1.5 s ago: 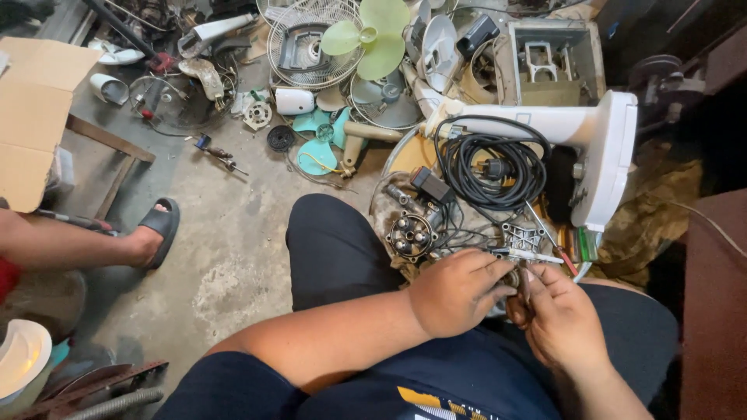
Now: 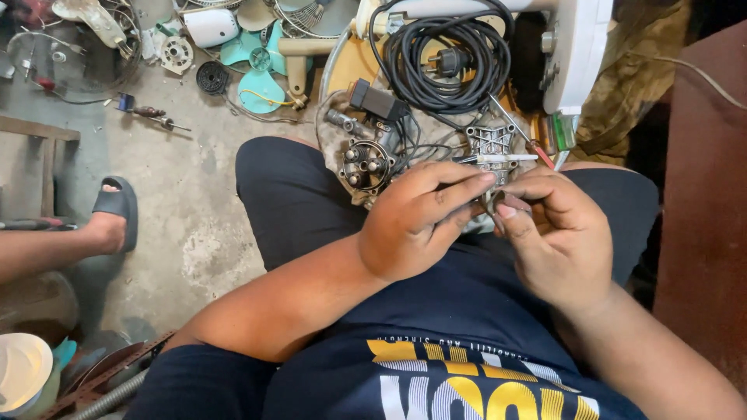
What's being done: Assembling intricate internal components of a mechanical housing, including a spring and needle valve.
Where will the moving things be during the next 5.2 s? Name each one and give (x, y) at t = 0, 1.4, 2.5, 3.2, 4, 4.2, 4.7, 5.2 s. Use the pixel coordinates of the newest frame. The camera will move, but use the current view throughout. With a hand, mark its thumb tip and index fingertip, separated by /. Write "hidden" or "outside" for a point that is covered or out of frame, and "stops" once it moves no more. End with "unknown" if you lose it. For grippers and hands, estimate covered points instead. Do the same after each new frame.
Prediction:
small round metal ring part: (490, 201) (473, 190) (485, 204) (482, 209) (482, 215) (480, 211) (478, 212) (475, 216)
left hand: (474, 213)/(492, 179) (470, 210)/(473, 169) (481, 219)/(483, 183) (476, 222)/(478, 187) (475, 224)/(484, 201) (474, 224)/(479, 196) (478, 210)/(478, 198) (473, 209)/(473, 205)
right hand: (504, 214)/(505, 198) (541, 194)/(544, 174) (507, 211)/(511, 194) (502, 207)/(502, 197) (498, 201)/(490, 207) (494, 205)/(490, 205) (499, 198)/(488, 212) (492, 200)/(483, 224)

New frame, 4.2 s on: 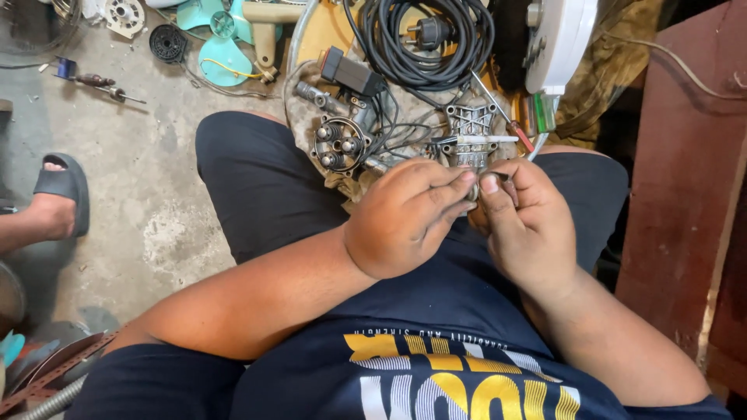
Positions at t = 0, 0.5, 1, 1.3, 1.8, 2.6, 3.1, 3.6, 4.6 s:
small round metal ring part: (473, 191) (472, 192) (468, 195) (471, 196) (462, 188) hidden hidden (478, 182) (514, 205)
curled dark sandpaper strip: (498, 176) (499, 179) (494, 177) (495, 180) (491, 179) (502, 195) (504, 189) (534, 192) (565, 248)
left hand: (466, 205)/(472, 175) (472, 190)/(472, 177) (467, 189)/(467, 184) (467, 190)/(470, 183) (463, 190)/(456, 171) (463, 194)/(473, 190) (469, 186)/(475, 179) (477, 209)/(475, 161) (491, 240)/(510, 176)
right hand: (485, 186)/(480, 185) (490, 179)/(479, 193) (483, 180)/(473, 205) (488, 181)/(479, 197) (481, 180)/(473, 192) (482, 186)/(477, 197) (487, 182)/(483, 201) (515, 192)/(508, 182) (548, 225)/(566, 214)

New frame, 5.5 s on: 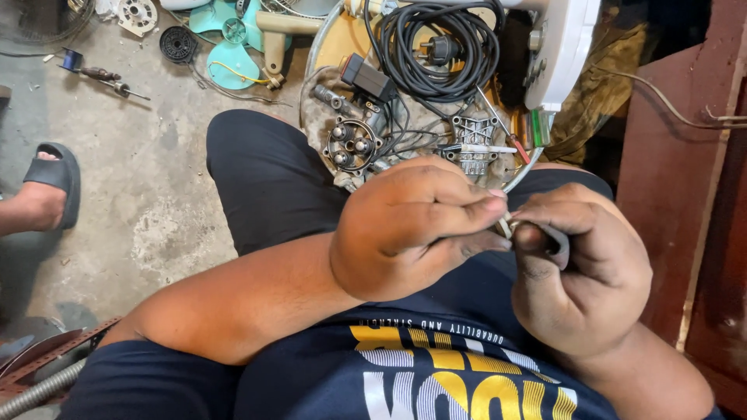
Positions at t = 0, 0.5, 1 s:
left hand: (503, 245)/(496, 211) (487, 241)/(485, 208) (489, 239)/(487, 201)
right hand: (520, 229)/(523, 224) (511, 230)/(503, 224) (506, 239)/(504, 224)

